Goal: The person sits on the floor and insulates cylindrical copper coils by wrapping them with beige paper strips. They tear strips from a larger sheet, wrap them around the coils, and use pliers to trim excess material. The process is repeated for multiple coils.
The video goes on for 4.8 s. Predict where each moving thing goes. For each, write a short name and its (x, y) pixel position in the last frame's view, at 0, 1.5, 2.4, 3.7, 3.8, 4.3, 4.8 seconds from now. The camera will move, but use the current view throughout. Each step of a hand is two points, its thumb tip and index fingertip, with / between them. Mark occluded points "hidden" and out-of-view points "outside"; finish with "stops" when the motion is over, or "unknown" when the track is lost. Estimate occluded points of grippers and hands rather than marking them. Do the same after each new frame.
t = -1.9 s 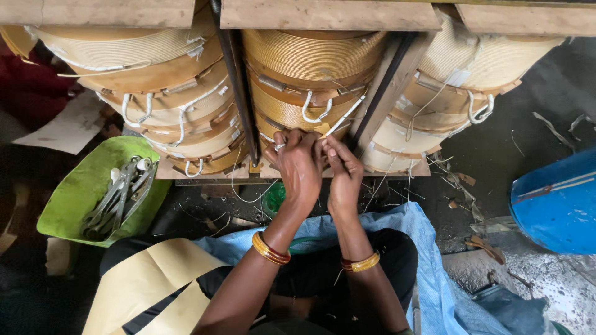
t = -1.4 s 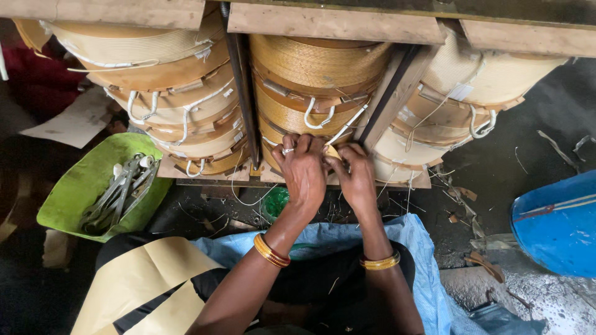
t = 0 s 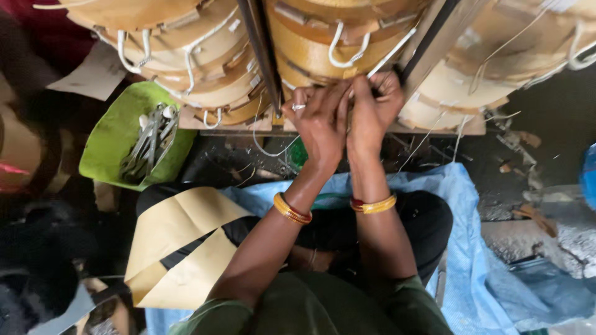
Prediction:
short beige paper strip: hidden (368, 91) (368, 83) (364, 87) (369, 79) (361, 86) (372, 87)
left hand: (346, 97)/(344, 84) (359, 102)/(359, 91) (358, 95)/(363, 85) (349, 86)/(354, 87) (347, 85)/(355, 87) (353, 94)/(351, 84) (347, 105)/(354, 90)
right hand: (360, 75)/(363, 86) (361, 137)/(370, 120) (370, 108)/(360, 96) (388, 89)/(369, 77) (386, 92)/(376, 85) (377, 97)/(368, 88) (390, 86)/(389, 82)

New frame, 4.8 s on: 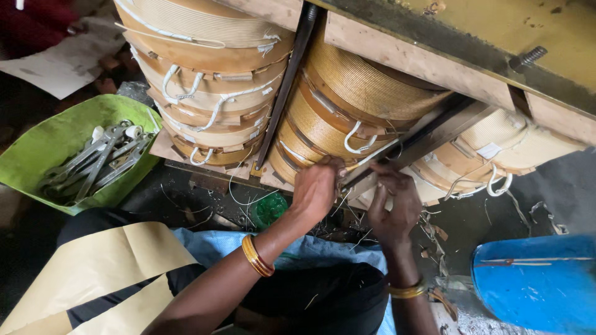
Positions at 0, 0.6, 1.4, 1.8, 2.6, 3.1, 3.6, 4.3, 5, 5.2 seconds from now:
short beige paper strip: (349, 168) (347, 169) (325, 172) stops
large beige paper sheet: (102, 267) (102, 267) (118, 288) (134, 287) (170, 274) (117, 307) (97, 314) stops
folded beige paper strip: hidden hidden hidden hidden hidden (253, 256) (312, 290) (345, 326) (351, 331) (352, 330)
left hand: (330, 178)/(338, 168) (330, 182)/(331, 171) (143, 254)/(138, 233) (138, 259)/(150, 246) (168, 246)/(164, 245) (179, 246)/(178, 239) (290, 262)/(302, 261) (331, 314)/(335, 305) (327, 307)/(340, 312) (324, 304)/(339, 314)
right hand: (375, 176)/(376, 173) (338, 203)/(353, 181) (196, 250)/(197, 234) (194, 257)/(192, 253) (244, 235)/(246, 243) (287, 244)/(282, 247) (352, 289)/(344, 282) outside/(371, 334) outside outside

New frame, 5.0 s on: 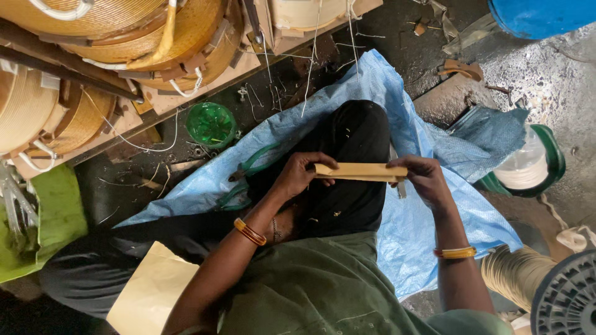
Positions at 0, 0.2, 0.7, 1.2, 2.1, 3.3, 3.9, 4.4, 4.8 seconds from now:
folded beige paper strip: (359, 172) (360, 171) (367, 165) (253, 191) (161, 215) (155, 219) (152, 198) (56, 159) (19, 176)
left hand: (325, 168)/(338, 165) (320, 167)/(338, 167) (346, 181)/(346, 174) (238, 223)/(239, 218) (144, 206)/(143, 201) (131, 181)/(139, 169) (123, 177)/(103, 161) outside outside
right hand: (398, 171)/(390, 164) (402, 169)/(390, 163) (369, 143)/(377, 118) (316, 138)/(317, 113) (206, 149)/(182, 133) (165, 185)/(138, 189) (139, 170)/(133, 165) (7, 125)/outside outside

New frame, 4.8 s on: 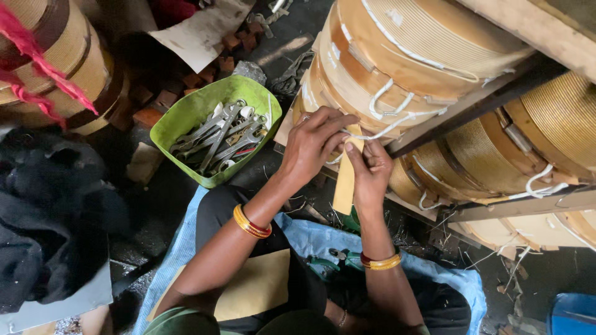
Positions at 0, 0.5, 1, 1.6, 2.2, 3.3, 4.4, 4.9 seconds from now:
folded beige paper strip: (347, 170) (355, 163) (357, 156) (343, 156) (355, 128) (365, 149) (352, 124) (365, 143)
left hand: (345, 138)/(352, 119) (339, 155)/(346, 141) (343, 144)/(353, 132) (337, 153)/(349, 134) (344, 134)/(344, 127) (350, 139)/(354, 134) (347, 133)/(339, 128) (355, 141)/(360, 133)
right hand: (349, 144)/(352, 131) (354, 150)/(357, 144) (351, 152)/(355, 144) (342, 148)/(343, 157) (352, 140)/(360, 135) (356, 169)/(367, 162) (356, 138)/(362, 131) (362, 152)/(368, 132)

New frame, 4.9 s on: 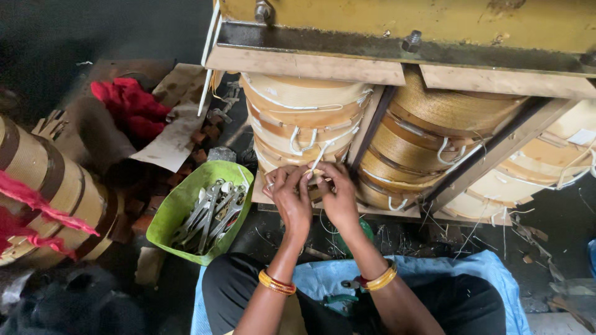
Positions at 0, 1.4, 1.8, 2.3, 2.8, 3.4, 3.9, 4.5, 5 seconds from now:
folded beige paper strip: (316, 174) (303, 164) (306, 163) (308, 158) (315, 167) (319, 173) (320, 177) (311, 161) (312, 164)
left hand: (307, 176)/(308, 168) (304, 169)/(296, 172) (307, 171)/(306, 164) (306, 175)/(309, 166) (304, 177)/(311, 164) (306, 180)/(316, 167) (306, 178)/(307, 168) (309, 166)/(300, 166) (315, 175)/(311, 163)
right hand: (317, 182)/(314, 165) (355, 245)/(362, 232) (348, 250)/(348, 233) (350, 249)/(351, 232) (309, 214)/(310, 203) (320, 185)/(325, 165) (324, 179)/(321, 189) (328, 168)/(324, 164) (320, 186)/(320, 163)

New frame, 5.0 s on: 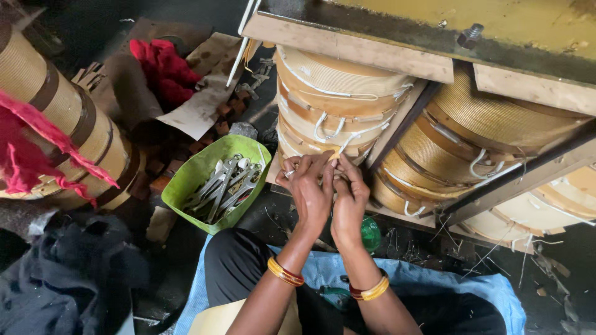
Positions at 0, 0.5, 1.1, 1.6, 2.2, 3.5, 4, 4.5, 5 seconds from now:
folded beige paper strip: (332, 154) (342, 156) (339, 163) (344, 167) (347, 168) (346, 158) (350, 162) (342, 160) (330, 169)
left hand: (332, 166)/(330, 154) (330, 160)/(331, 155) (333, 160)/(335, 158) (332, 162)/(337, 157) (337, 162)/(340, 155) (341, 160)/(345, 155) (341, 161)/(345, 154) (341, 159)/(343, 152) (331, 173)/(331, 160)
right hand: (336, 178)/(340, 155) (328, 195)/(339, 168) (341, 170)/(350, 152) (347, 170)/(347, 171) (345, 247)/(354, 225) (364, 177)/(348, 168) (367, 186)/(348, 181) (367, 175)/(345, 166) (345, 165)/(334, 157)

